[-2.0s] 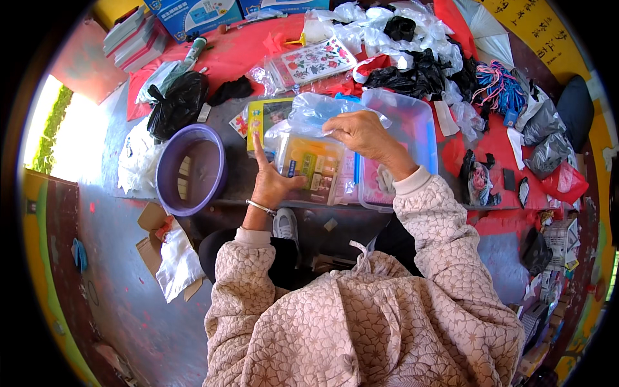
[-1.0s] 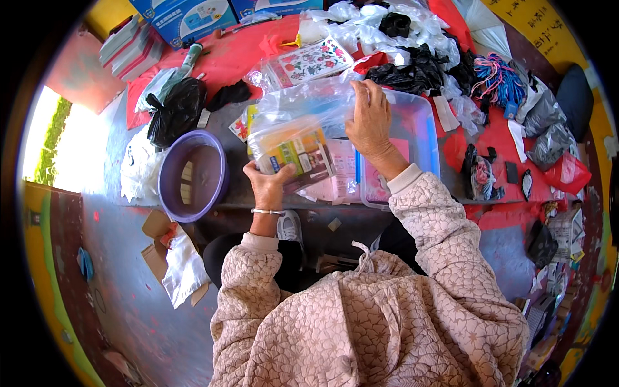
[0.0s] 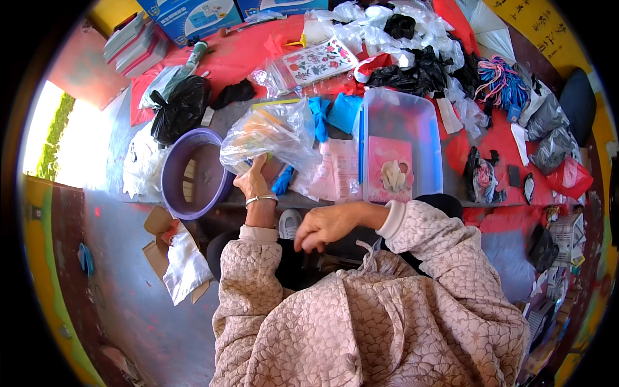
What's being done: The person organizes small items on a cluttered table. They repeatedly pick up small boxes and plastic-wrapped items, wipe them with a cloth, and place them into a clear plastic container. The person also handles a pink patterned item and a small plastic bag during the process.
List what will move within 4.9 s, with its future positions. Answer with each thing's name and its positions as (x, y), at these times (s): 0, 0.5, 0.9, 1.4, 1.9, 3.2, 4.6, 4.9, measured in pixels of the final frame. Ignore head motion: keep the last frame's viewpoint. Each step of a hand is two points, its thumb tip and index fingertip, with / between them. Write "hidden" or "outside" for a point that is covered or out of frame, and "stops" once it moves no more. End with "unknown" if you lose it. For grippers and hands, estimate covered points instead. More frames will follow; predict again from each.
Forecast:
clear plastic bag: (271, 135) (289, 130) (301, 122) (325, 118) (330, 141) (317, 155) (323, 158) (314, 167)
yellow and brown packaged box: (264, 137) (287, 135) (299, 120) (332, 108) (342, 139) (333, 148) hidden (329, 173)
left hand: (265, 155)/(249, 160) (289, 155)/(263, 159) (274, 150)/(261, 154) (315, 179)/(306, 179) (291, 167)/(285, 174) (255, 140)/(252, 144) (303, 129)/(302, 137) (297, 128)/(299, 127)
right hand: (304, 240)/(300, 242) (298, 165)/(294, 167) (310, 148)/(307, 148) (333, 125)/(332, 127) (333, 135)/(336, 145) (359, 108)/(359, 111) (321, 146)/(320, 126) (314, 136)/(314, 144)

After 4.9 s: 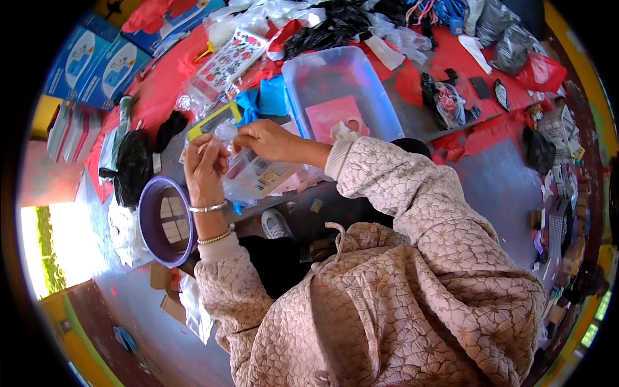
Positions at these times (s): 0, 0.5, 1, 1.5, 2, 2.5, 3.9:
clear plastic bag: (251, 172) (271, 177) (274, 189) (270, 165) (269, 172) (269, 172) (264, 165)
yellow and brown packaged box: (266, 172) (272, 181) (278, 191) (270, 160) (274, 172) (276, 171) (267, 164)
left hand: (215, 144)/(218, 142) (250, 153)/(249, 146) (240, 133)/(233, 119) (242, 136)/(241, 121) (234, 136)/(229, 147) (238, 137)/(239, 139) (238, 144)/(238, 151)
right hand: (238, 142)/(243, 148) (253, 148)/(251, 149) (263, 160)/(269, 161) (256, 131)/(258, 141) (248, 143)/(251, 151) (243, 133)/(249, 145) (244, 133)/(243, 134)

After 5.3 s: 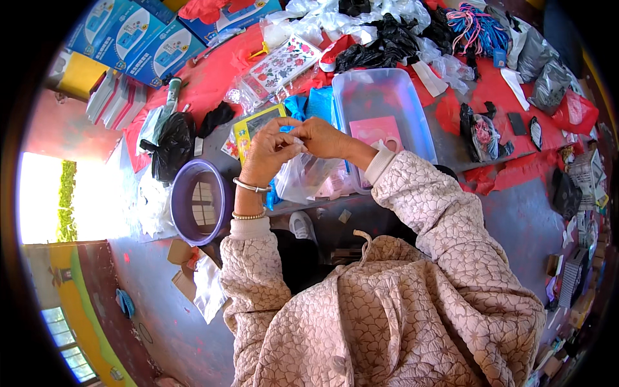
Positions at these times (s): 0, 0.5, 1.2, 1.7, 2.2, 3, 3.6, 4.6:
clear plastic bag: (308, 176) (294, 182) (303, 174) (299, 170) (305, 172) (307, 167) (307, 171) (313, 174)
yellow and brown packaged box: (317, 174) (302, 186) (301, 174) (300, 167) (307, 169) (308, 164) (309, 171) hidden
left hand: (298, 149)/(297, 137) (278, 134)/(281, 115) (279, 129)/(296, 111) (269, 146)/(271, 135) (283, 147)/(288, 140) (280, 152)/(277, 152) (290, 152)/(289, 143) (302, 150)/(300, 154)
right hand: (293, 146)/(293, 146) (290, 160)/(299, 163) (285, 150)/(297, 141) (294, 146)/(292, 143) (302, 142)/(285, 145) (292, 137)/(294, 146) (293, 133)/(296, 137) (292, 136)/(299, 137)

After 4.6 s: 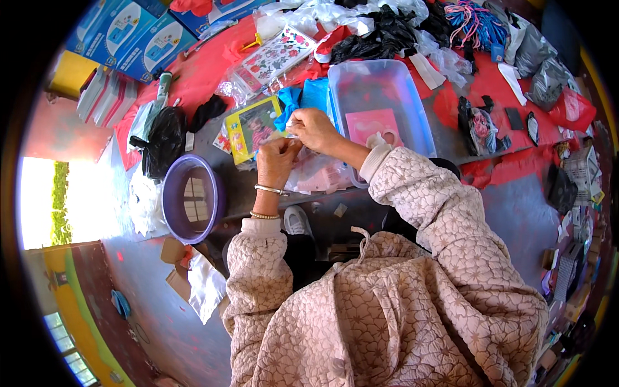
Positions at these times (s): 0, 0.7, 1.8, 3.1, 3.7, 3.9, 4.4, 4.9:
left hand: (298, 142)/(295, 146) (281, 139)/(283, 146) (281, 138)/(287, 145) (291, 144)/(289, 150) stops
right hand: (287, 127)/(295, 128) (290, 139)/(280, 132) (294, 134)/(296, 130) (292, 146)/(292, 149) (291, 142)/(299, 150) (293, 138)/(298, 143) (289, 135)/(295, 137) (288, 138)/(296, 140)

